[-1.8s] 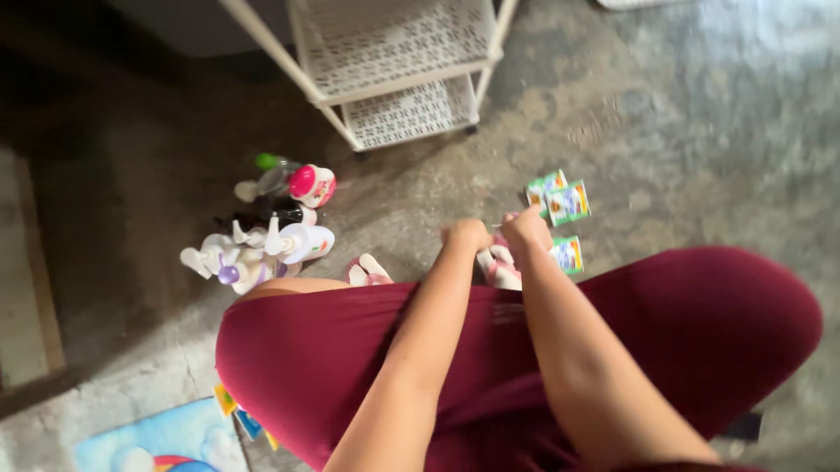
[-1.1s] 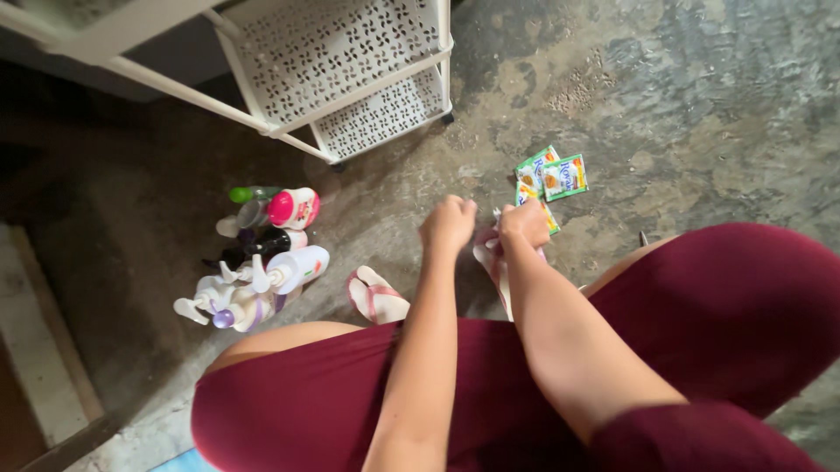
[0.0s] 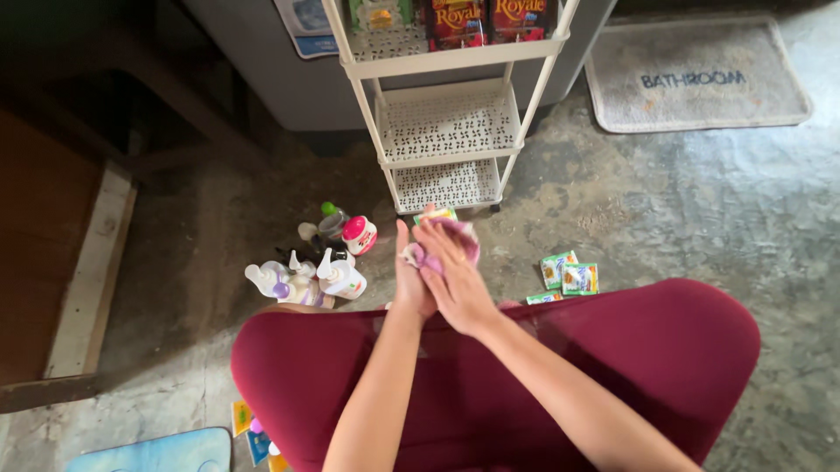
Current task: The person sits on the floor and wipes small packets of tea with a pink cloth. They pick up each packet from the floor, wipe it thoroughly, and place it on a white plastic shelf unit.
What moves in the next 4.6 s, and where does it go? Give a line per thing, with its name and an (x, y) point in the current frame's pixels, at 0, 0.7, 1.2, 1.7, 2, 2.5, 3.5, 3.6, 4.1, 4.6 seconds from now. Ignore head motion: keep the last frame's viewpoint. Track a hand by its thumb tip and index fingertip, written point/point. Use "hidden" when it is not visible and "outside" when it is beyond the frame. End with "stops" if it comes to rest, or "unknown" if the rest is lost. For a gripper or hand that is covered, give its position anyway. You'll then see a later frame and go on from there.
pink cloth: (453, 243) (458, 266) (450, 255) (464, 224) (510, 228) (565, 235) (499, 240) (494, 243) (504, 250) (510, 257)
green Royale packet: (434, 220) (454, 225) (465, 224) (476, 224) (483, 224) (516, 243) hidden hidden hidden hidden
left hand: (397, 223)/(434, 203) (459, 233)/(452, 206) (470, 242)/(472, 212) (467, 240)/(471, 223) (451, 201)/(449, 187) (478, 213)/(495, 194) (474, 243)/(507, 223) (475, 246)/(517, 230) (488, 247)/(521, 229) (494, 243)/(520, 227)
right hand: (435, 259)/(426, 228) (480, 241)/(455, 240) (462, 243)/(476, 199) (487, 209)/(472, 187) (504, 225)/(501, 217) (560, 242)/(575, 233) (471, 263)/(499, 226) (465, 272)/(492, 232) (478, 276)/(505, 239) (485, 276)/(513, 242)

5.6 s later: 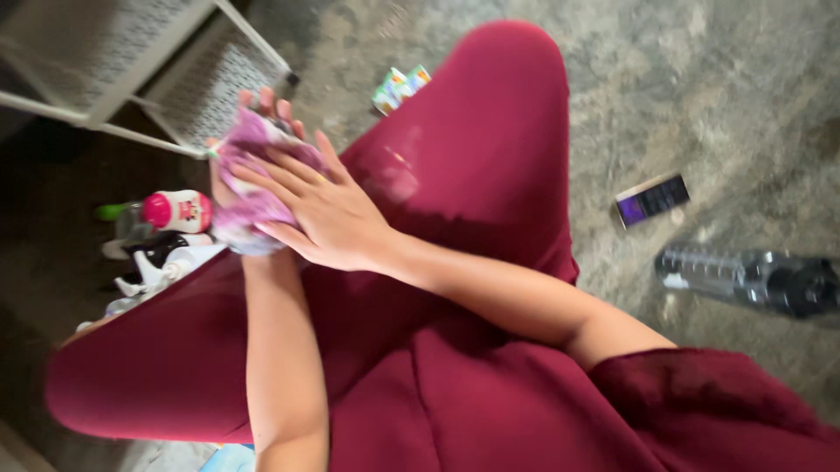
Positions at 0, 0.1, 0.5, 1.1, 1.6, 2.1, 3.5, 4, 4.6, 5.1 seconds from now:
pink cloth: (256, 181) (251, 182) (230, 84) (259, 84) (232, 26) (247, 108) (240, 110) (242, 110) (241, 107) (342, 119)
green Royale packet: hidden hidden (289, 173) (295, 165) outside outside outside outside outside hidden
green Royale packet: hidden hidden hidden hidden hidden (353, 163) (353, 163) (353, 163) (353, 163) (390, 142)
left hand: (211, 138)/(244, 95) (204, 134)/(243, 94) (233, 140)/(285, 117) (289, 168)/(313, 145) outside outside outside outside outside (338, 127)/(351, 127)
right hand: (266, 225)/(242, 167) (262, 225)/(236, 166) (252, 88)/(250, 97) (250, 62)/(271, 111) outside/(234, 5) (217, 79)/(244, 95) (217, 88)/(251, 103) (218, 88)/(255, 105) (217, 85)/(258, 108) (345, 128)/(364, 125)

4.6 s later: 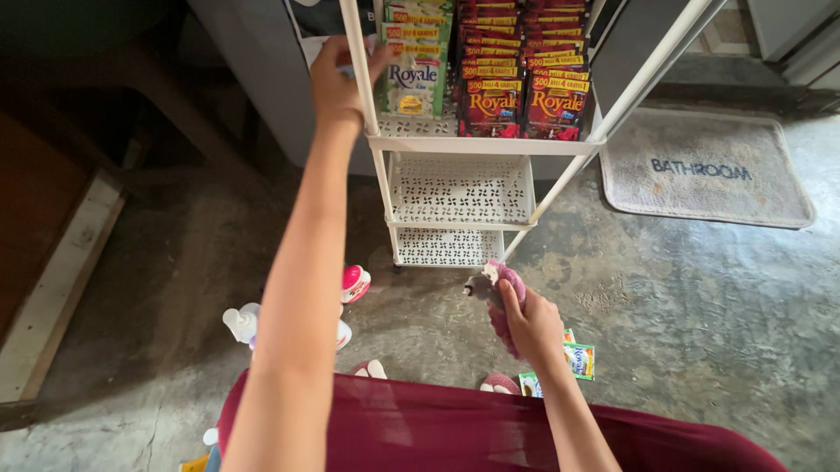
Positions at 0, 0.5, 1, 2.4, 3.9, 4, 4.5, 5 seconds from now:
pink cloth: (500, 299) (507, 315) (543, 365) (517, 324) (472, 325) (495, 288) (439, 371) (448, 371)
green Royale packet: (530, 384) (542, 372) (550, 363) (471, 331) hidden hidden (426, 307) (473, 305)
left hand: (386, 50)/(366, 42) (518, 335)/(524, 340) (530, 325)/(539, 332) (438, 272)/(472, 274) (438, 301)/(492, 290) (480, 316)/(501, 304) (444, 287)/(394, 270) (430, 291)/(486, 289)
right hand: (505, 282)/(505, 303) (506, 324)/(517, 330) (534, 358)/(564, 378) (489, 315)/(490, 290) (463, 339)/(463, 299) (499, 299)/(492, 279) (437, 372)/(444, 318) (433, 394)/(450, 339)

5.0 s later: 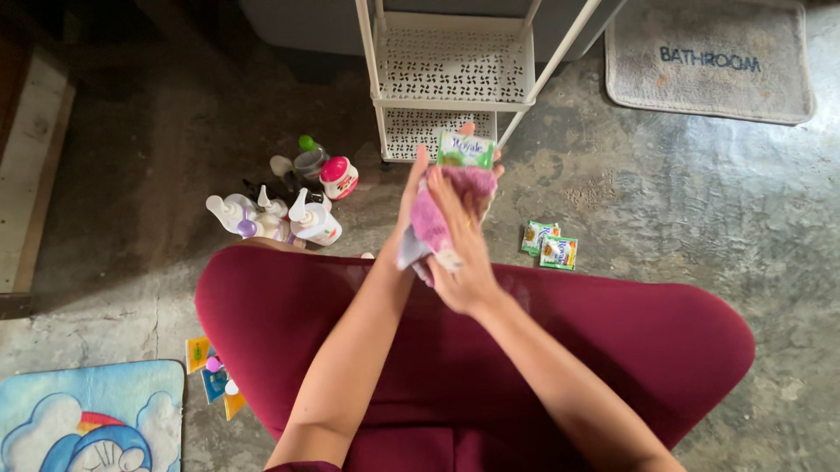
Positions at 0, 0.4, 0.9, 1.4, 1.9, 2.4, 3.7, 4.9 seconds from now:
pink cloth: (440, 216) (434, 232) (465, 174) (482, 170) (473, 197) (474, 190) (556, 194) (512, 185)
green Royale packet: (466, 153) (459, 160) (456, 157) (454, 155) (451, 152) (449, 144) (460, 204) outside
left hand: (422, 147)/(478, 144) (434, 161)/(482, 163) (461, 189)/(489, 181) (484, 185)/(511, 185) (423, 145)/(464, 130) (417, 139)/(444, 108) (459, 178)/(477, 176) outside
right hand: (424, 241)/(442, 184) (428, 249)/(421, 197) (461, 189)/(461, 157) (494, 169)/(500, 157) (476, 212)/(470, 191) (465, 206)/(466, 179) (602, 177)/(569, 165) (540, 157)/(511, 166)

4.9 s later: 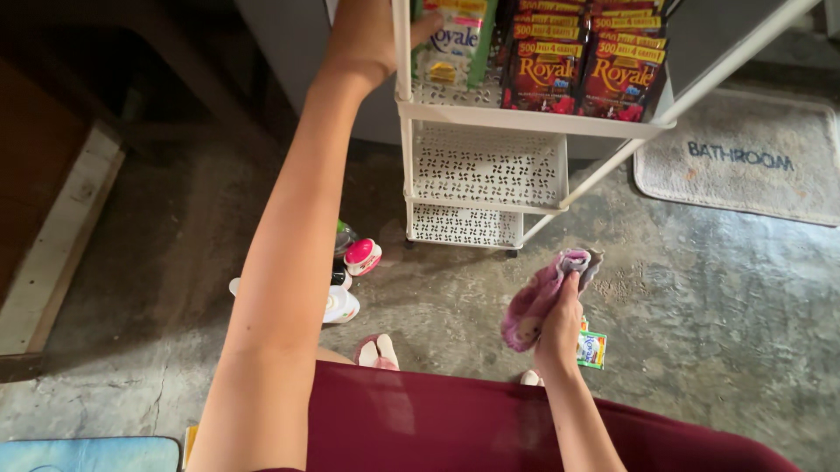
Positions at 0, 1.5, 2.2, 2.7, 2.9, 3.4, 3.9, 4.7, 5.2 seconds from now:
pink cloth: (545, 299) (556, 358) (558, 356) (493, 334) (475, 343) (481, 372) (590, 310) (451, 377) (505, 308)
green Royale packet: (453, 42) (454, 89) stops
green Royale packet: (591, 349) (575, 332) (515, 361) (481, 436) (490, 409) (504, 366) (511, 364) (486, 398) (486, 392)
left hand: (441, 19)/(420, 5) (509, 308)/(504, 302) (474, 257)/(472, 255) (447, 287)/(506, 275) (470, 310)/(505, 287) (455, 306)/(503, 290) (485, 294)/(529, 295) (402, 304)/(474, 284) (435, 291)/(501, 277)
right hand: (576, 274)/(544, 278) (564, 339)/(590, 341) (527, 347)/(527, 339) (513, 349)/(507, 325) (479, 347)/(472, 330) (466, 412)/(458, 355) (610, 298)/(601, 296) (454, 400)/(447, 354) (492, 352)/(496, 306)

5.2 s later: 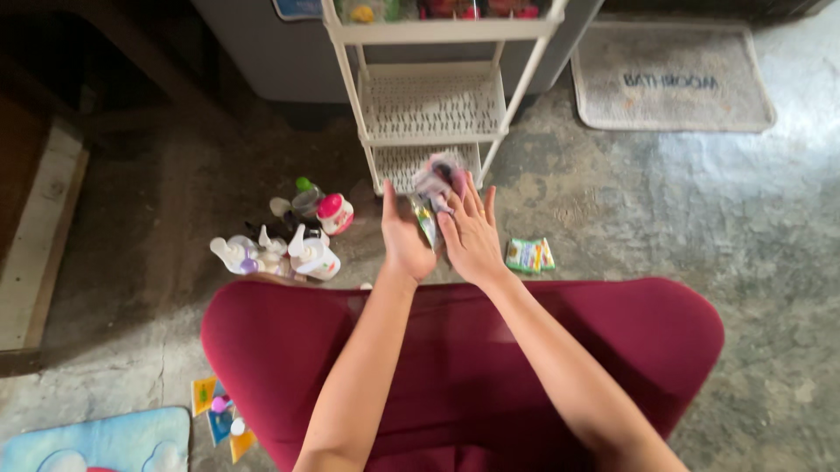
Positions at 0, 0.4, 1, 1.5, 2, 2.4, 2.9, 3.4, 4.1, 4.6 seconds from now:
pink cloth: (441, 178) (443, 203) (461, 178) (431, 210) (431, 200) (453, 206) (462, 261) (527, 235) (472, 252) (457, 176)
green Royale packet: (423, 220) (424, 213) (426, 205) (394, 182) (401, 200) (433, 215) (459, 228) (483, 240) (425, 210) (419, 143)
left hand: (383, 178)/(439, 162) (402, 184)/(454, 172) (397, 178)/(443, 174) (343, 174)/(394, 140) (360, 176)/(407, 145) (420, 185)/(457, 187) (443, 204)/(496, 222) (466, 210)/(502, 237) (389, 179)/(412, 167) (394, 149)/(396, 142)
right hand: (435, 216)/(435, 181) (437, 235)/(432, 210) (442, 219)/(438, 181) (421, 259)/(425, 213) (429, 244)/(430, 198) (443, 220)/(444, 172) (462, 222)/(464, 219) (591, 174)/(565, 190) (479, 229)/(473, 202) (454, 146)/(468, 150)

